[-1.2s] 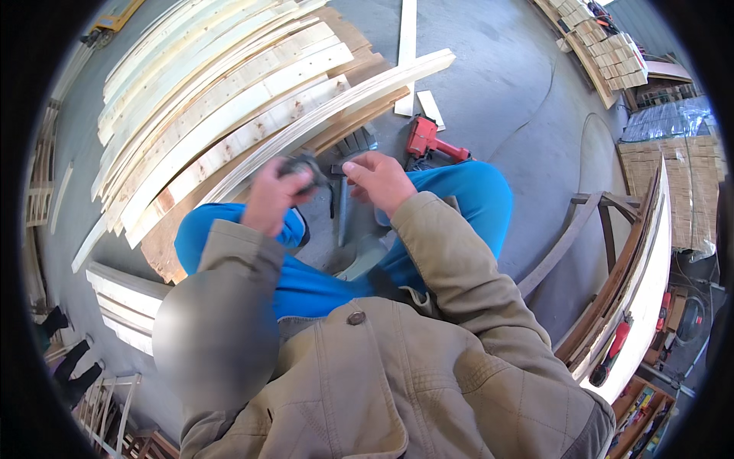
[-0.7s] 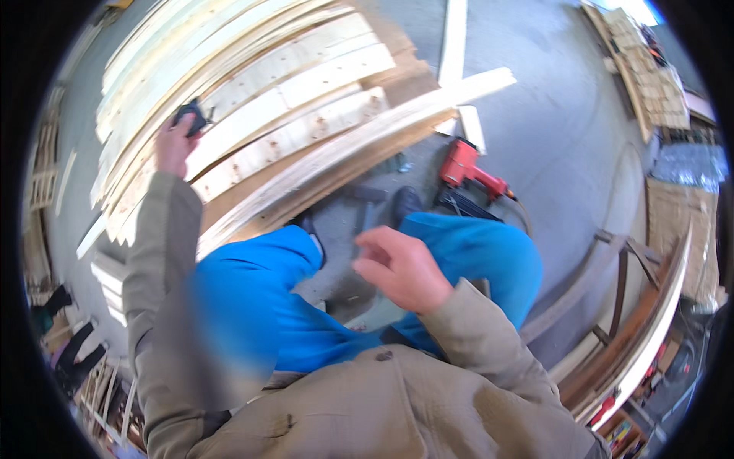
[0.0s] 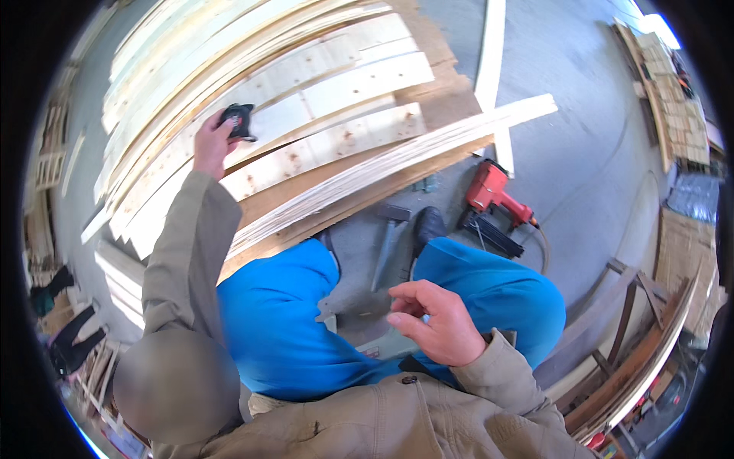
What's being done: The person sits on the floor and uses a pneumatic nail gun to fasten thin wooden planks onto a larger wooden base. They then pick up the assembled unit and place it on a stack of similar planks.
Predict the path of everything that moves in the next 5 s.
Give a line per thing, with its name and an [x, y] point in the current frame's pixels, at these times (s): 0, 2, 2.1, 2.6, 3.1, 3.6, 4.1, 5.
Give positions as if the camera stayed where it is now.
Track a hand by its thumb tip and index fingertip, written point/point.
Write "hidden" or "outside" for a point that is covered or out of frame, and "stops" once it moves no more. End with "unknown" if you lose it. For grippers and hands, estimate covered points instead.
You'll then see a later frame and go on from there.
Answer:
black tape measure: [236, 122] [444, 61] stops
bundle of thin wooden planks with brown patches: [384, 164] [420, 139] [406, 142] [396, 153] [398, 178] [391, 173] [391, 168] [386, 166]
left hand: [231, 119]/[228, 110] [348, 187]/[333, 149] [336, 196]/[321, 164] [331, 204]/[322, 180] [331, 206]/[331, 191] [326, 198]/[323, 183] [344, 213]/[334, 169] [350, 205]/[361, 159]
right hand: [390, 321]/[391, 295] [410, 368]/[407, 334] [402, 368]/[398, 336] [368, 355]/[362, 323] [372, 349]/[367, 316] [375, 348]/[372, 317] [383, 336]/[383, 305] [492, 237]/[502, 217]

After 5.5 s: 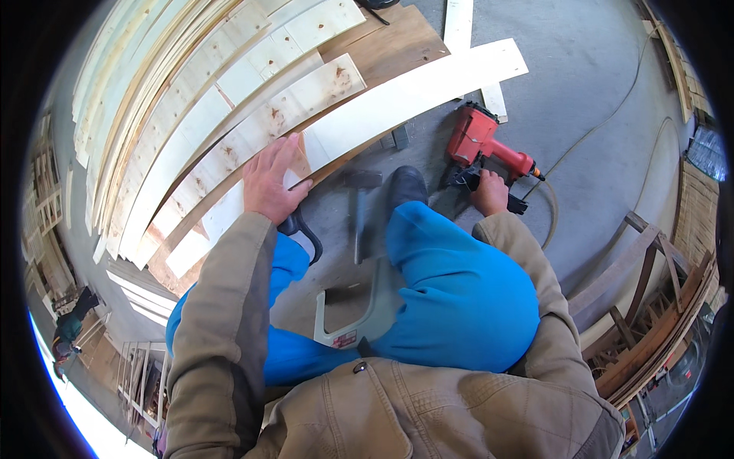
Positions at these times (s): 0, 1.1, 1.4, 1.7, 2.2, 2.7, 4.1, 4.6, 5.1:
red pneumatic nail gun: [481, 142] [481, 141] [484, 140] [483, 136] [483, 148] [564, 127] [562, 191] [480, 100] [454, 72]
left hand: [304, 182]/[295, 134] [303, 184]/[286, 146] [300, 185]/[275, 145] [286, 175]/[263, 143] [318, 186]/[300, 157] [578, 142]/[535, 142] [357, 202]/[350, 148] [342, 185]/[338, 138] [346, 191]/[341, 137]
right hand: [479, 188]/[482, 177] [477, 184]/[479, 178] [478, 187]/[480, 177] [482, 190]/[485, 176] [498, 187]/[502, 177] [557, 232]/[564, 230] [545, 239]/[548, 219] [480, 154]/[477, 136] [450, 126]/[453, 117]

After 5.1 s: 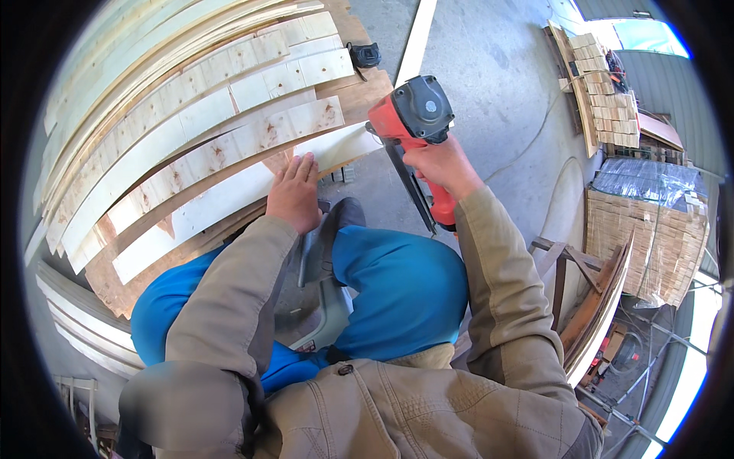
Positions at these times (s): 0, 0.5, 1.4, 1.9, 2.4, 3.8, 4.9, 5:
red pneumatic nail gun: [412, 120] [414, 121] [404, 115] [413, 115] [413, 115] [425, 138] [431, 141] [440, 139]
right hand: [408, 155]/[408, 150] [411, 161]/[408, 154] [398, 155]/[397, 144] [408, 159]/[406, 153] [409, 159]/[407, 153] [428, 178]/[426, 173] [433, 182]/[431, 172] [440, 183]/[438, 173]

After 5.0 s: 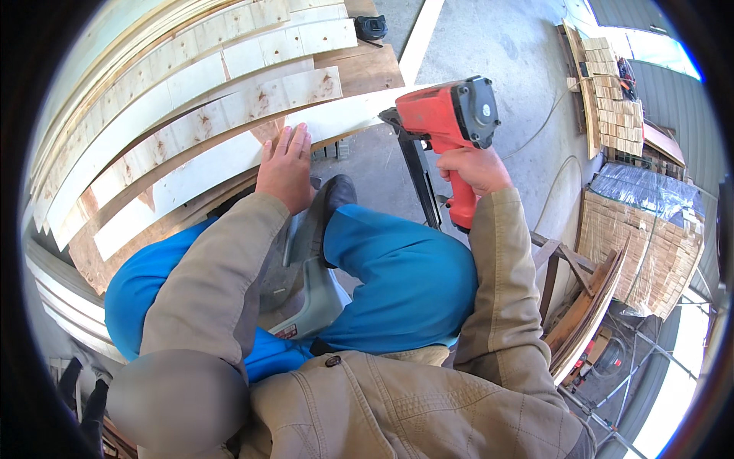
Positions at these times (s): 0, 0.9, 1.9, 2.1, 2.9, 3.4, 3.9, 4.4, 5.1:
red pneumatic nail gun: [445, 119] [456, 132] [511, 107] [573, 84] [511, 95] [478, 65] [515, 94] [412, 133] [344, 225]
left hand: [303, 179]/[305, 136] [297, 181]/[301, 137] [300, 176]/[300, 130] [319, 154]/[309, 109] [298, 191]/[303, 171] [290, 198]/[276, 164] [131, 220]/[110, 184] [122, 253]/[99, 212] [117, 252]/[103, 220]
right hand: [441, 166]/[440, 155] [453, 174]/[453, 163] [494, 146]/[496, 134] [543, 125]/[539, 108] [498, 149]/[474, 73] [472, 123]/[453, 39] [480, 128]/[476, 118] [407, 179]/[415, 140] [359, 244]/[338, 187]

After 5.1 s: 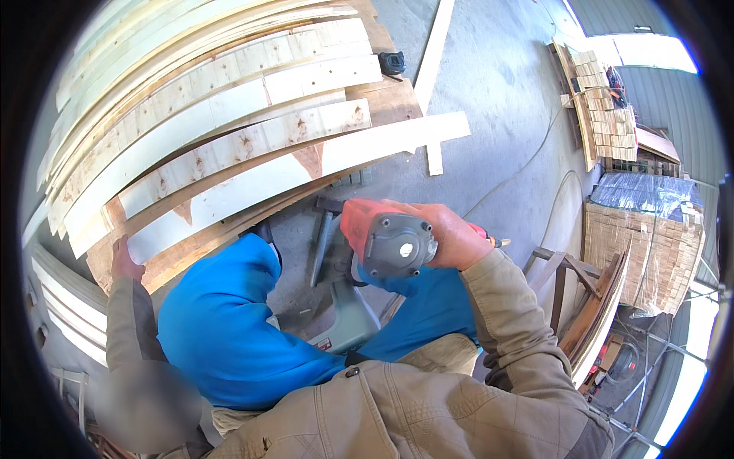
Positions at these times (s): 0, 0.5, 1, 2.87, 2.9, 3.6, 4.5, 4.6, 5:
bundle of thin wooden planks with brown patches: [292, 168] [295, 167] [326, 155] [327, 154] [326, 154] [327, 154] [330, 158] [327, 159] [323, 158]
left hand: [138, 267]/[125, 234] [141, 264]/[127, 234] [169, 245]/[158, 217] [172, 228]/[165, 219] [172, 228]/[165, 219] [166, 215]/[165, 209] [161, 219]/[161, 214] stops
right hand: [398, 253]/[381, 203] [403, 256]/[383, 205] [404, 249]/[379, 203] [410, 245]/[395, 220] [410, 245]/[397, 221] [409, 247]/[386, 214] [403, 246]/[378, 208] [401, 245]/[376, 207] [397, 244]/[378, 208]

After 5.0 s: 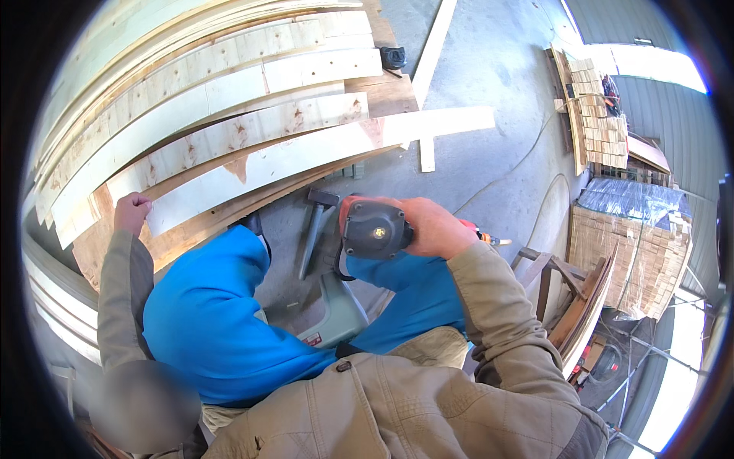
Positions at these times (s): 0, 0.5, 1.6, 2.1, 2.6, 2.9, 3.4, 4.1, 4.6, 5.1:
red pneumatic nail gun: [374, 227] [374, 228] [459, 179] [465, 187] [460, 194] [452, 197] [450, 192] [458, 178] [419, 203] [397, 208]
left hand: [147, 204]/[147, 204] [142, 203]/[142, 198] [280, 303]/[271, 266] [275, 288]/[264, 251] [270, 286]/[262, 250] [268, 284]/[259, 249] [266, 287]/[256, 250] [264, 296]/[256, 256] [259, 303]/[252, 265] [274, 296]/[262, 260]
right hand: [391, 240]/[374, 203] [397, 238]/[379, 202] [463, 207]/[463, 197] [466, 214]/[469, 207] [463, 227]/[464, 215] [458, 226]/[457, 217] [457, 225]/[454, 214] [458, 204]/[456, 197] [426, 218]/[437, 201] [398, 229]/[413, 206]

